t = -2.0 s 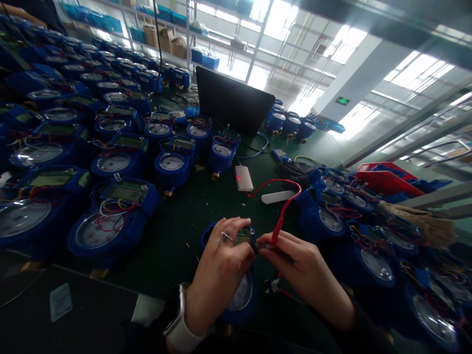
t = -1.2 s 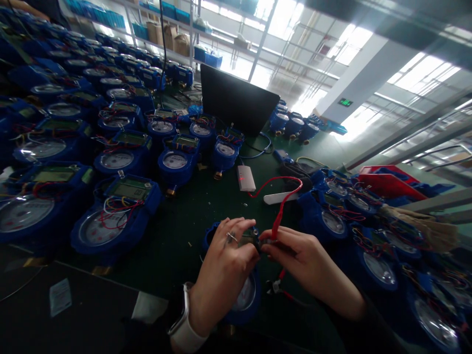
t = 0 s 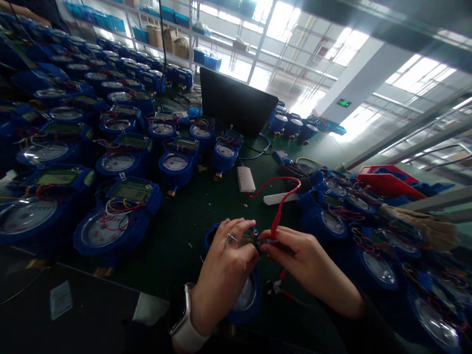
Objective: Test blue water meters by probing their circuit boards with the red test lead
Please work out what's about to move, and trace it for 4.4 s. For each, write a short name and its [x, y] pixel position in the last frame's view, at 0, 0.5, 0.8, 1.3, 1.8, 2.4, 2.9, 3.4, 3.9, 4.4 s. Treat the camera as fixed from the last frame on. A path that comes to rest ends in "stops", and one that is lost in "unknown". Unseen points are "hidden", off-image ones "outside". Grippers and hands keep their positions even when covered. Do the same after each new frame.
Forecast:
red test lead with probe connector: [280, 207] [280, 206] [279, 203] [281, 208] [281, 208] [280, 207] [280, 207] [290, 209] [286, 209] [282, 208]

